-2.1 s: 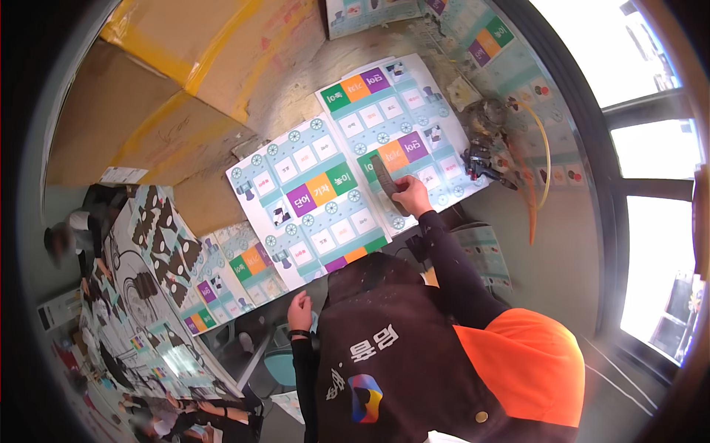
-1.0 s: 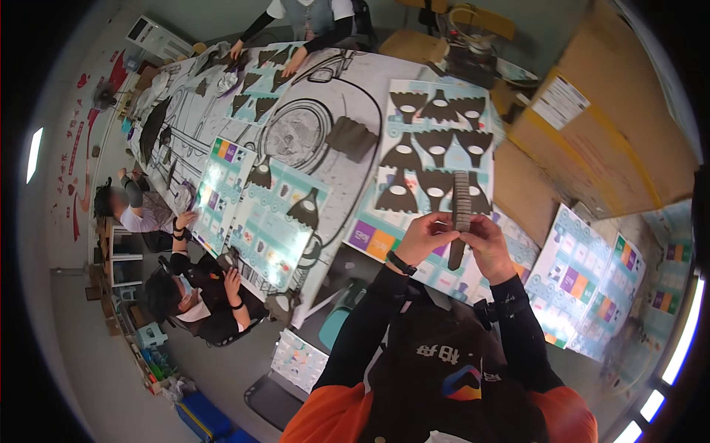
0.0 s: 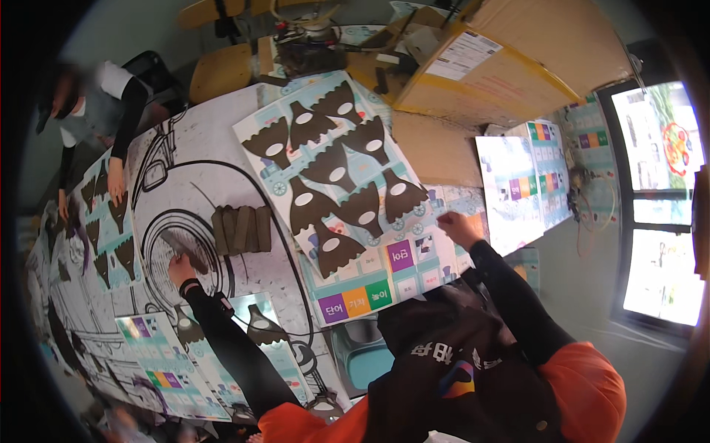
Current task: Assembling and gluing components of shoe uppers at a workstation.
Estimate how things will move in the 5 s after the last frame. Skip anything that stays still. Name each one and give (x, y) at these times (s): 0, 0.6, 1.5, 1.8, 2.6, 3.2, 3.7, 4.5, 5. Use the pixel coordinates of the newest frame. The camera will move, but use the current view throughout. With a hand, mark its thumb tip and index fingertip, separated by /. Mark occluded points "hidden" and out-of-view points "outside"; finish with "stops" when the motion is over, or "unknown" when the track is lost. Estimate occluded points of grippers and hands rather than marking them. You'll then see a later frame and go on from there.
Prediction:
printed sheet with brown cutouts: (331, 173) (335, 172) (373, 185) (441, 245) (550, 214) (553, 176) (545, 169) stops
brown scalloped shoe piece: (332, 169) (332, 167) (373, 180) (451, 247) (563, 216) (564, 175) (551, 166) (543, 172) (543, 172)
brown scalloped shoe piece: (308, 205) (308, 203) (360, 225) (440, 295) (552, 232) (557, 187) (541, 179) (533, 187) (533, 187)
left hand: (184, 253)/(178, 256) (332, 277)/(331, 284) (439, 361)/(429, 359) (469, 368)/(460, 366) (525, 313)/(521, 308) (564, 245)/(560, 242) (561, 225)/(557, 219) (583, 209)/(583, 202) (583, 210)/(584, 202)
right hand: (438, 224)/(439, 222) (436, 209)/(437, 213) (490, 220)/(484, 208) (544, 262)/(538, 255) (592, 265)/(591, 259) (596, 215)/(591, 210) (593, 208)/(589, 204) (599, 204)/(597, 201) (597, 201)/(595, 199)

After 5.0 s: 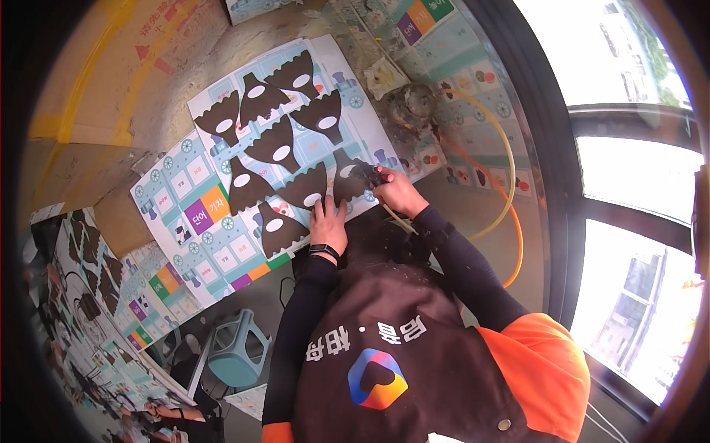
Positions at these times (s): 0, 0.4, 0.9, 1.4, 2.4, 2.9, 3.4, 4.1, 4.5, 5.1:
black glue spray gun: (369, 175) (370, 179) (377, 174) (375, 177) (377, 171) (349, 196) (329, 212) (342, 205) (347, 202) (339, 216)
left hand: (336, 222)/(342, 200) (335, 229)/(341, 203) (338, 224)/(342, 202) (337, 225)/(342, 203) (337, 227)/(342, 204) (330, 250)/(326, 226) (320, 255)/(318, 235) unknown
right hand: (376, 192)/(374, 185) (377, 199)/(376, 194) (383, 191)/(382, 184) (382, 196)/(380, 188) (387, 193)/(383, 181) (357, 222)/(351, 211) (334, 235)/(331, 227) (347, 228)/(344, 219) (351, 227)/(346, 215) (345, 244)/(339, 235)

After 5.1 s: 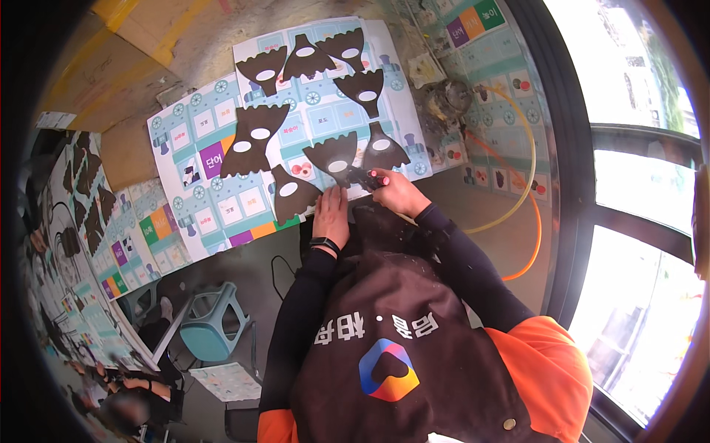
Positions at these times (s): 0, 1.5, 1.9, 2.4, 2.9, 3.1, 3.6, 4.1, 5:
black glue spray gun: (365, 178) (286, 206) (288, 193) (290, 190) (293, 192) (299, 194) (303, 194) (288, 195) (334, 130)
left hand: (339, 214)/(343, 189) (278, 247)/(279, 223) (277, 245)/(280, 221) (277, 244)/(281, 220) (276, 244)/(281, 220) (277, 244)/(282, 220) (273, 243)/(279, 220) (264, 233)/(264, 208) (254, 106)/(244, 111)
right hand: (377, 195)/(371, 186) (296, 219)/(294, 211) (296, 207)/(297, 198) (294, 203)/(298, 195) (300, 209)/(303, 203) (307, 210)/(309, 202) (308, 209)/(308, 202) (299, 216)/(296, 202) (346, 149)/(343, 139)

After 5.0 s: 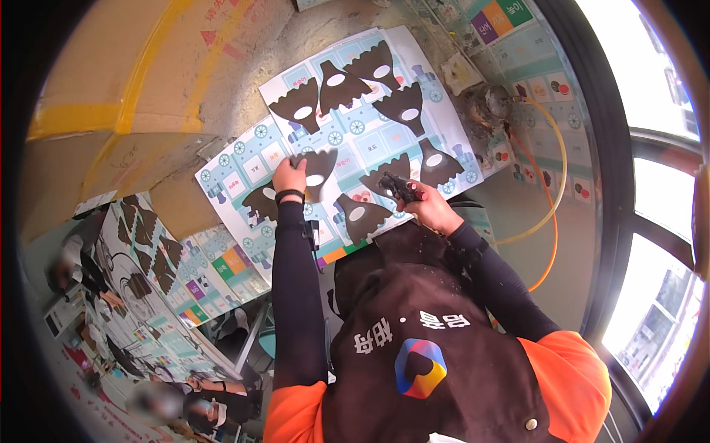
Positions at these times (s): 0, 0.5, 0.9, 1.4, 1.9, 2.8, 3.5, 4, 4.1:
black glue spray gun: (398, 188) (352, 179) (331, 189) (333, 182) (344, 182) (348, 189) (357, 202) (303, 234) (301, 234)
brown scalloped shoe piece: (316, 173) (331, 167) stops
brown scalloped shoe piece: (261, 200) (261, 200) (261, 200) (261, 200) (261, 200) (261, 200) (267, 220) (302, 236) (301, 236)
left hand: (314, 158)/(305, 163) (302, 186)/(300, 171) (300, 207)/(302, 183) (303, 207)/(302, 182) (304, 208)/(304, 182) (303, 206)/(304, 181) (261, 225)/(256, 222) (303, 261)/(296, 249) (305, 266)/(299, 250)
right hand: (411, 207)/(407, 195) (356, 199)/(355, 190) (342, 204)/(341, 197) (341, 195)/(341, 190) (350, 198)/(348, 190) (355, 203)/(353, 194) (365, 220)/(361, 208) (311, 246)/(312, 237) (308, 246)/(310, 238)

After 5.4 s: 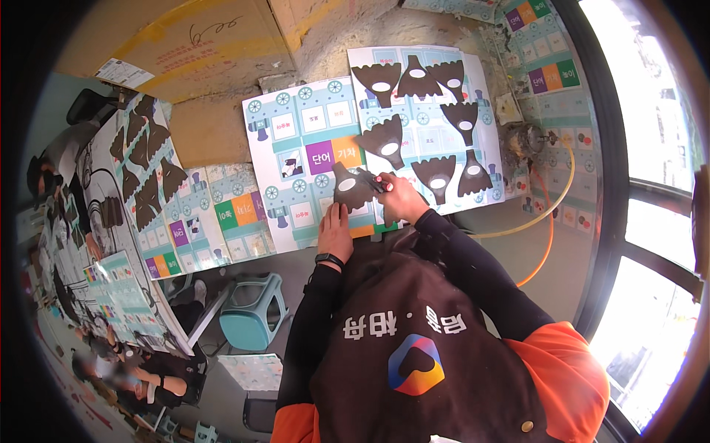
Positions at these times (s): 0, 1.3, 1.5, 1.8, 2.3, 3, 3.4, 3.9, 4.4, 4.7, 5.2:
black glue spray gun: (369, 181) (362, 192) (371, 187) (366, 182) (444, 177) (533, 137) (527, 121) (507, 109) (506, 112) (514, 112) (514, 114)
brown scalloped shoe piece: (352, 189) (352, 189) (352, 189) (352, 189) (361, 183) (389, 154) (463, 113) (444, 111) stops
right hand: (377, 192)/(378, 187) (377, 206)/(370, 195) (381, 199)/(377, 191) (374, 195)/(374, 189) (444, 195)/(438, 180) (535, 155)/(532, 149) (528, 134)/(525, 129) (510, 122)/(507, 118) (511, 125)/(508, 121) stops

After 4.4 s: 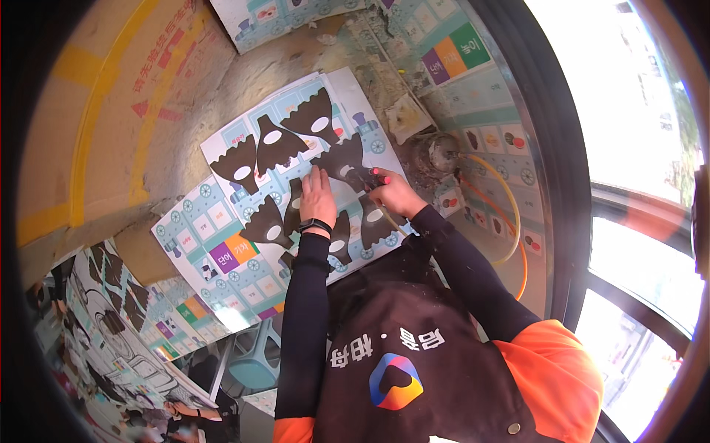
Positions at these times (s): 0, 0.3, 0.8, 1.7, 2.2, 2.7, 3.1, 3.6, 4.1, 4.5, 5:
black glue spray gun: (365, 178) (379, 170) (383, 169) (384, 176) (373, 145) (328, 116) (328, 122) (341, 117) (340, 114) (343, 114) (344, 128)
right hand: (374, 196)/(372, 188) (383, 189)/(381, 181) (385, 189)/(384, 180) (388, 197)/(387, 189) (377, 172)/(369, 157) (334, 136)/(331, 131) (335, 141)/(334, 139) (348, 137)/(348, 133) (346, 138)/(346, 131) (351, 138)/(350, 131) (350, 151)/(349, 144)

